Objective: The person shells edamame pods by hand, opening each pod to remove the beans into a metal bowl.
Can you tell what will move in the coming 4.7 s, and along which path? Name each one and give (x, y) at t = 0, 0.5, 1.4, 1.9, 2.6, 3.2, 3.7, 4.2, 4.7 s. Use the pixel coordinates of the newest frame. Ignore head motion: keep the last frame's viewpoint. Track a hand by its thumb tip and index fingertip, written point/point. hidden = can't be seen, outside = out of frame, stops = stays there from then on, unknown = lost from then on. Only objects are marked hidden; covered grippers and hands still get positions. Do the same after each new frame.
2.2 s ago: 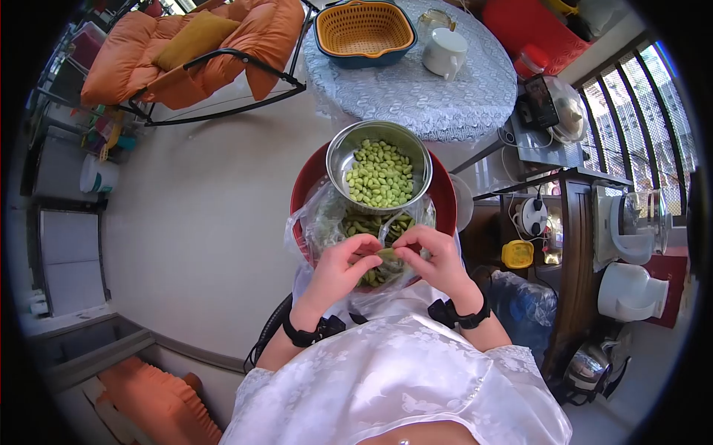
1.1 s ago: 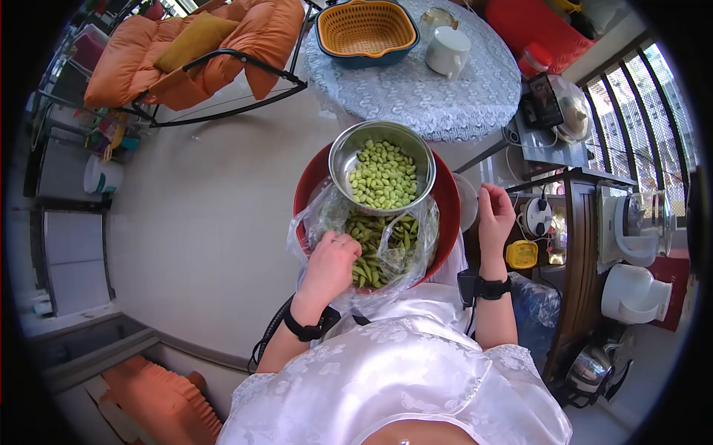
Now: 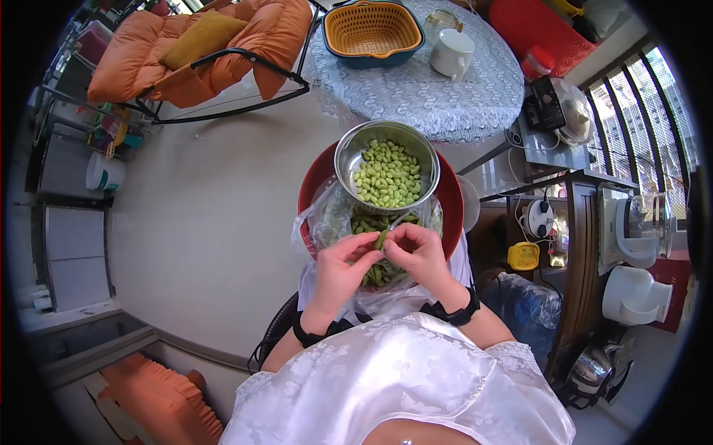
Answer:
green edamame pod: (381, 239) (381, 240) (377, 237) (374, 240) (368, 236) (365, 238) (372, 248) (476, 202) hidden
left hand: (377, 253)/(377, 236) (378, 253)/(376, 236) (370, 244)/(372, 231) (366, 236)/(375, 233) (361, 233)/(365, 230) (355, 234)/(360, 232) (363, 252)/(363, 240) (367, 271)/(372, 260) (367, 277)/(369, 266)
right hand: (385, 242)/(385, 241) (383, 246)/(387, 248) (377, 243)/(386, 245) (382, 241)/(388, 243) (374, 247)/(377, 239) (377, 249)/(383, 241) (388, 242)/(388, 219) (487, 200)/(485, 198) (490, 196)/(493, 198)

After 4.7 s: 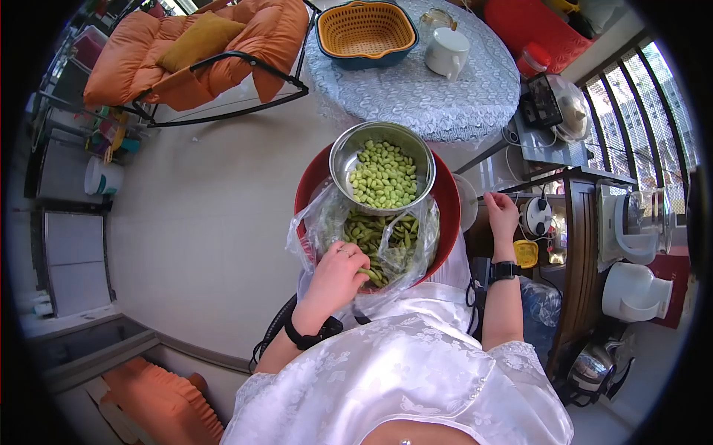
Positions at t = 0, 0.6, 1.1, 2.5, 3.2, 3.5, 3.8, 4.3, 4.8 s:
green edamame pod: (367, 273) (371, 240) (373, 243) (379, 248) (379, 249) (376, 248) (373, 244) (370, 240) (370, 250)
left hand: (364, 278)/(366, 267) (365, 249)/(366, 235) (370, 253)/(367, 244) (378, 257)/(378, 252) (377, 261)/(377, 246) (372, 256)/(373, 245) (369, 252)/(371, 244) (363, 246)/(365, 239) (362, 249)/(363, 249)
right hand: (487, 195)/(490, 196) (385, 247)/(382, 237) (380, 248)/(376, 241) (385, 252)/(386, 252) (382, 253)/(388, 253) (378, 253)/(384, 250) (379, 245)/(383, 246) (369, 244)/(372, 242) (379, 254)/(377, 247)

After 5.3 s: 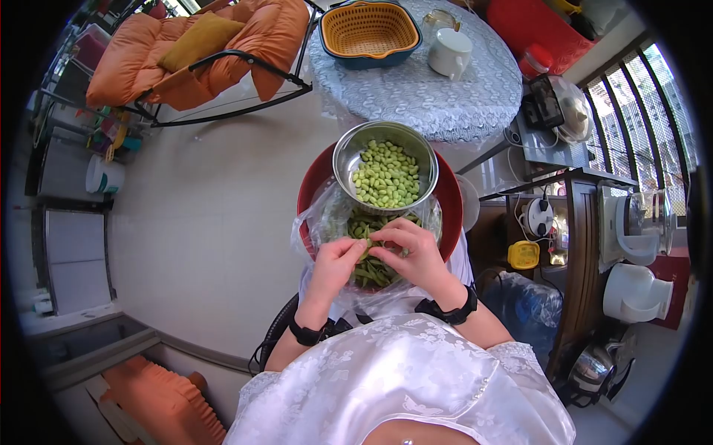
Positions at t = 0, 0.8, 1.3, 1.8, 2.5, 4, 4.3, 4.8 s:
green edamame pod: (367, 245) (366, 247) (357, 239) (364, 238) (365, 242) (356, 240) (365, 248) (435, 236)
left hand: (363, 242)/(368, 254) (363, 246)/(367, 249) (355, 241)/(362, 237) (361, 240)/(366, 239) (366, 243)/(370, 240) (357, 241)/(360, 239) (363, 248)/(364, 241) (388, 259)/(379, 251)
right hand: (375, 252)/(374, 238) (380, 249)/(380, 240) (387, 232)/(387, 223) (374, 249)/(379, 242) (383, 244)/(383, 240) (403, 211)/(408, 200) (415, 194)/(413, 175) (439, 226)/(440, 224)

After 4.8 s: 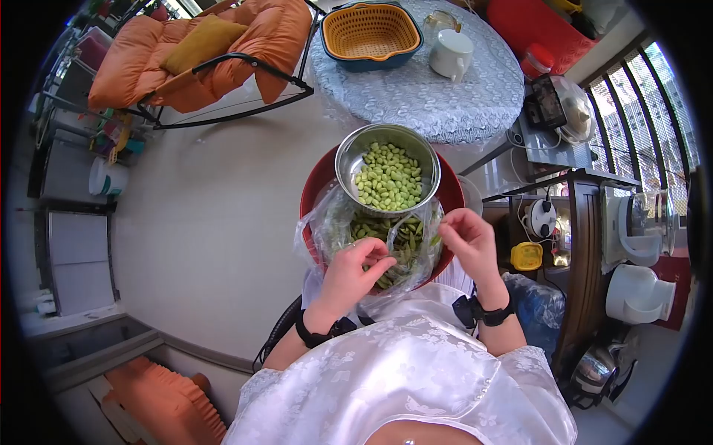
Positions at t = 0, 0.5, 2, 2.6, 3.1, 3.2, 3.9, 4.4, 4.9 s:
left hand: (390, 261)/(381, 254) (338, 266)/(338, 252) (386, 261)/(378, 251) (385, 261)/(382, 252) (381, 257)/(379, 248) (380, 256)/(377, 245) (370, 244)/(368, 238) (369, 246)/(377, 250) (371, 250)/(374, 246)
right hand: (441, 229)/(442, 226) (485, 206)/(491, 197) (390, 248)/(389, 249) (389, 251)/(393, 252) (387, 251)/(395, 252) (389, 250)/(396, 250) (380, 247)/(385, 246) (389, 257)/(395, 249) (383, 250)/(384, 237)

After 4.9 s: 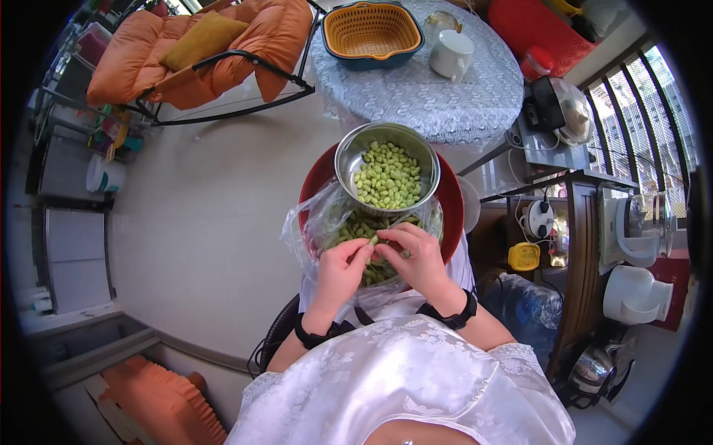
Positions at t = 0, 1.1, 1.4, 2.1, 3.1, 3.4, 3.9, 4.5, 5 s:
green edamame pod: (372, 241) (367, 243) (365, 240) (369, 242) (360, 222) (361, 226) (362, 229) stops
left hand: (370, 248)/(373, 245) (362, 240)/(368, 240) (361, 240)/(367, 238) (365, 246)/(364, 244) (349, 234)/(359, 232) (349, 238)/(357, 237) (346, 237)/(352, 235) (349, 237)/(354, 241) (349, 237)/(360, 238)
right hand: (382, 248)/(383, 236) (377, 239)/(380, 226) (374, 246)/(374, 231) (375, 253)/(370, 236) (370, 249)/(363, 232) (368, 256)/(362, 239) (369, 259)/(359, 242) (371, 262)/(360, 251) (408, 196)/(407, 183)

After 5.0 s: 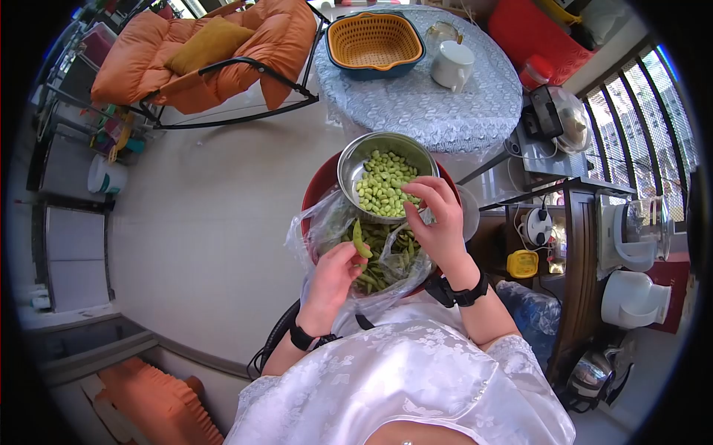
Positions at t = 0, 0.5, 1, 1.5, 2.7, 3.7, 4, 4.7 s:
green edamame pod: (360, 239) (422, 247) (487, 205) hidden hidden hidden hidden hidden
left hand: (351, 244)/(361, 244) (382, 264)/(384, 263) (373, 270)/(373, 266) (374, 268)/(373, 262) (365, 263)/(363, 256) (366, 266)/(362, 253) (379, 271)/(373, 255) (374, 270)/(370, 258)
right hand: (408, 204)/(408, 191) (431, 239)/(428, 237) (490, 207)/(493, 204) (514, 145)/(521, 146) (506, 181)/(512, 180) (384, 260)/(384, 252) (382, 256)/(381, 254) (383, 261)/(384, 262)

